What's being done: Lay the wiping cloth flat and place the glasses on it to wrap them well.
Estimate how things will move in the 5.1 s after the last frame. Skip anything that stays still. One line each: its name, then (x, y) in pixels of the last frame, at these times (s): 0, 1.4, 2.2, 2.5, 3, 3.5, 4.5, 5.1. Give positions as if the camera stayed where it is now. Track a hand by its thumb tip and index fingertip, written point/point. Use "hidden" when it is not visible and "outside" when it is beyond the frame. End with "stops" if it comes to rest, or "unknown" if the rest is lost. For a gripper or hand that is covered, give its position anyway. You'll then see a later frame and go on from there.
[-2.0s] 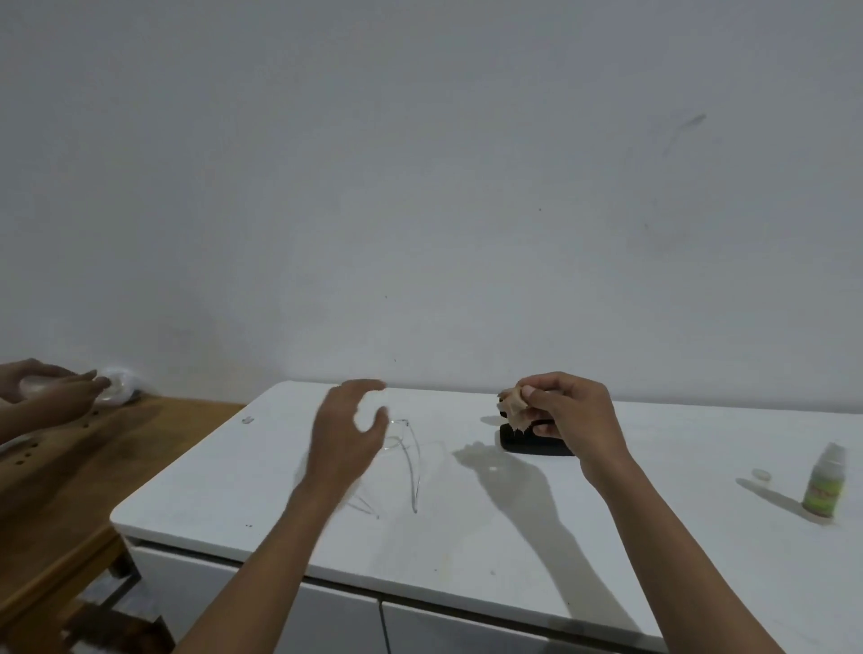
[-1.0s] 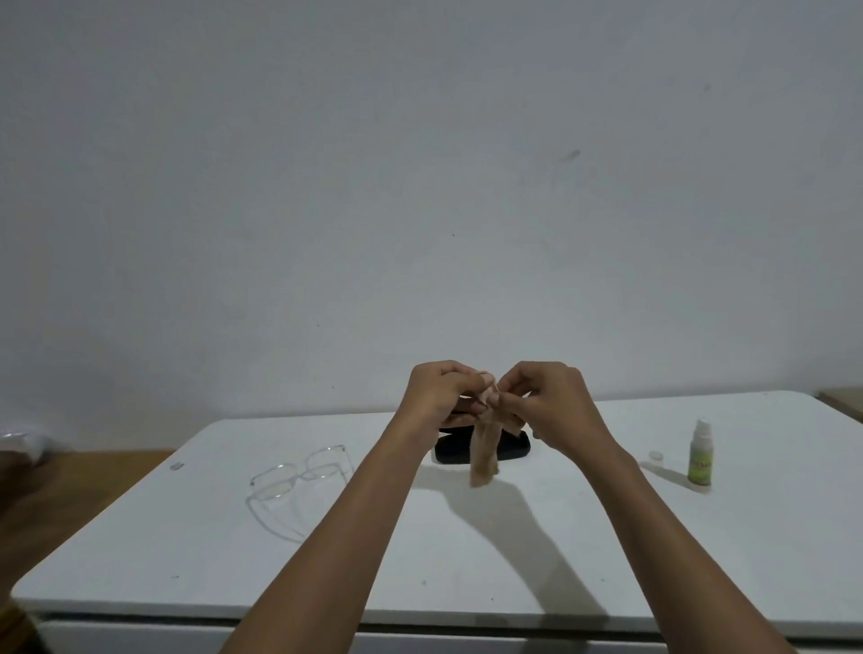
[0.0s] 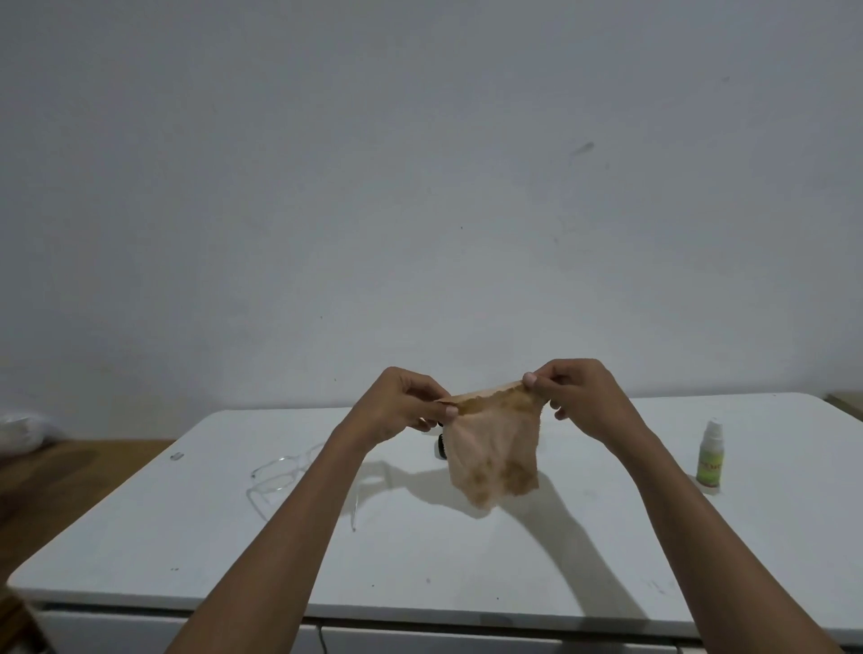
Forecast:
beige wiping cloth: (492, 444) (489, 523) (487, 519) stops
left hand: (453, 414)/(451, 410) (438, 564)/(450, 558) (444, 457)/(444, 456) (452, 470)/(456, 471) (441, 473)/(444, 464) (460, 496)/(455, 482) (238, 519)/(277, 484) (257, 476)/(260, 467)
right hand: (525, 376)/(529, 393) (540, 549)/(543, 559) (518, 462)/(517, 453) (520, 467)/(512, 466) (527, 468)/(520, 461) (505, 495)/(497, 475) (383, 482)/(349, 470) (365, 446)/(350, 443)

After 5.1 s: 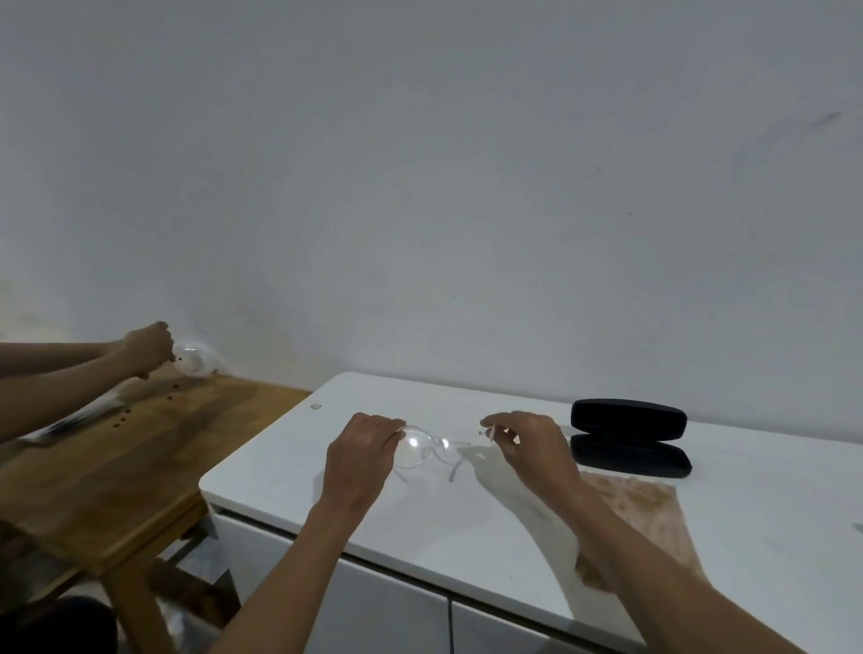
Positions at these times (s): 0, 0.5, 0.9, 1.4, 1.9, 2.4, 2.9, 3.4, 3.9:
beige wiping cloth: (645, 523) (645, 523) (645, 523) (645, 523) (630, 539) (628, 539) (634, 537) (635, 552) (634, 551)
clear-framed glasses: (441, 441) (569, 459) (640, 520) (645, 529) stops
left hand: (395, 440)/(400, 432) (521, 426)/(523, 419) (582, 465)/(585, 459) (550, 487)/(573, 467) (577, 472)/(578, 477) (581, 483)/(581, 482) (563, 483)/(584, 482) (554, 491)/(586, 505) (535, 497)/(545, 487)
right hand: (498, 432)/(483, 426) (633, 429)/(623, 419) (716, 484)/(699, 472) (740, 521)/(699, 486) (686, 490)/(676, 485) (673, 494)/(677, 499) (711, 508)/(686, 503) (721, 516)/(682, 524) (717, 528)/(716, 525)

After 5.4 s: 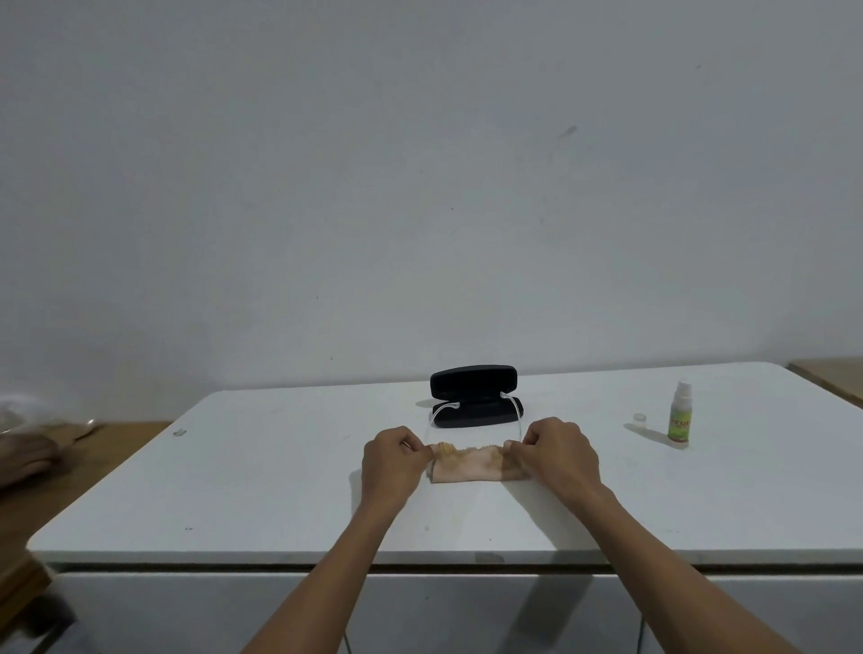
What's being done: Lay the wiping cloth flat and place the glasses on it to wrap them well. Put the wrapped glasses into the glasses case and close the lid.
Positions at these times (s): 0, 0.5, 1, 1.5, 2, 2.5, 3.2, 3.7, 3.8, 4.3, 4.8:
beige wiping cloth: (475, 463) (477, 466) (477, 466) (473, 467) (471, 466) (473, 461) (472, 401) stops
clear-framed glasses: (475, 454) (476, 455) (477, 454) (467, 454) (470, 454) (473, 448) (471, 389) (470, 392) (470, 394) stops
left hand: (435, 451)/(425, 460) (431, 449)/(440, 440) (438, 451)/(447, 445) (416, 458)/(435, 454) (456, 483)/(450, 448) (456, 479)/(451, 445) (458, 414)/(454, 382) (450, 401)/(453, 387) (449, 405)/(453, 390) (443, 407)/(453, 394) (444, 414)/(446, 413)
right hand: (510, 442)/(528, 457) (515, 435)/(521, 426) (514, 434)/(511, 435) (513, 443)/(489, 441) (486, 475)/(487, 441) (494, 475)/(487, 438) (492, 410)/(488, 380) (492, 411)/(488, 382) (494, 410)/(488, 384) (502, 402)/(487, 399) (503, 405)/(495, 407)

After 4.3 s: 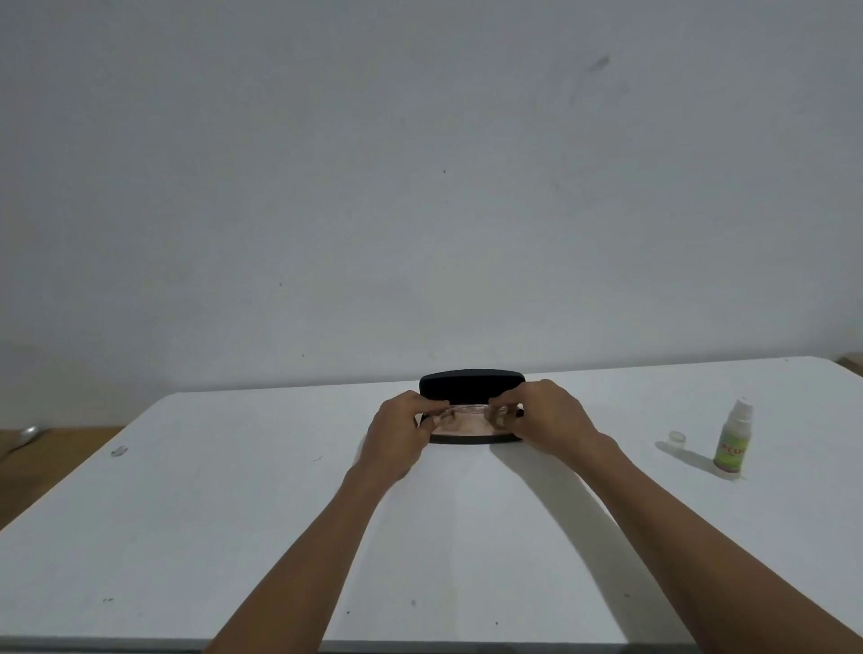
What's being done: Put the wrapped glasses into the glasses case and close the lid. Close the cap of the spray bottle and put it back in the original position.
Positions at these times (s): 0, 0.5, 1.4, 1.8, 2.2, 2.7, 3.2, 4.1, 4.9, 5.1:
black glasses case: (472, 401) (472, 401) (472, 401) (472, 401) (474, 403) (473, 415) (473, 420) (461, 378) stops
small clear bottle cap: (677, 437) (677, 437) (677, 437) (677, 437) (677, 437) (677, 437) (677, 437) (677, 437) (685, 424) (687, 421)
left hand: (436, 419)/(448, 403) (436, 432)/(439, 430) (441, 431)/(431, 433) (420, 426)/(424, 434) (435, 367)/(438, 383) (435, 409)/(436, 398) (434, 446)/(435, 416) (435, 398)/(428, 379) (677, 433)/(669, 394) (693, 451)/(698, 427)
right hand: (507, 415)/(489, 410) (508, 420)/(499, 422) (516, 429)/(518, 432) (526, 408)/(522, 418) (508, 364)/(504, 370) (512, 404)/(511, 402) (515, 431)/(514, 420) (497, 390)/(492, 374) (715, 364)/(726, 327) (734, 420)/(755, 386)

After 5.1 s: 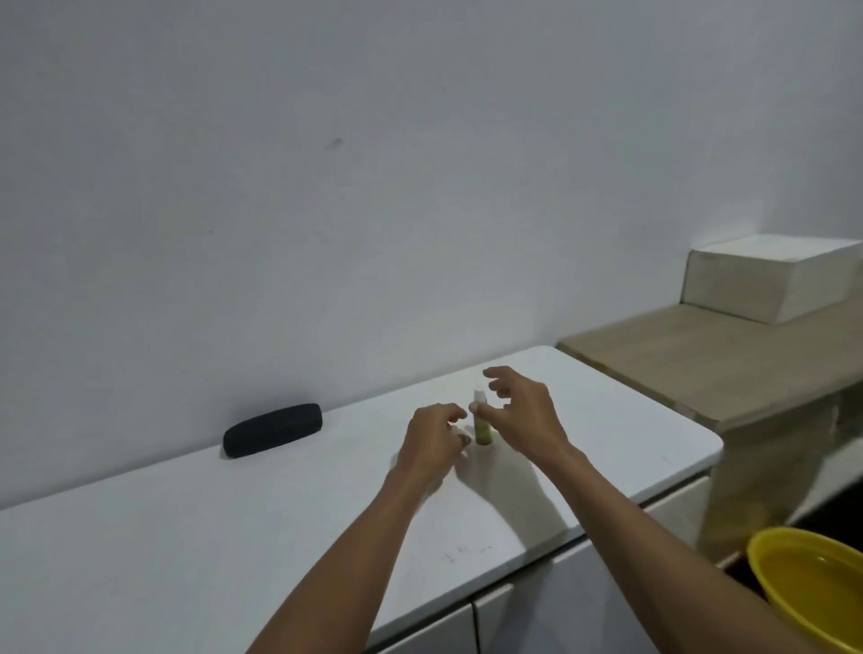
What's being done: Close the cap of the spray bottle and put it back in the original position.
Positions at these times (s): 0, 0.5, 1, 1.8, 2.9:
green-labelled spray bottle: (481, 421) (480, 416) (480, 415) (480, 416) (342, 392)
small clear bottle cap: (451, 415) (451, 407) (477, 383) (477, 389) (339, 370)
left hand: (461, 438)/(463, 417) (453, 420)/(454, 402) (478, 396)/(479, 380) (447, 429)/(438, 406) (336, 463)/(289, 446)
right hand: (472, 405)/(485, 376) (475, 425)/(472, 401) (478, 424)/(471, 412) (478, 423)/(473, 412) (338, 394)/(343, 382)

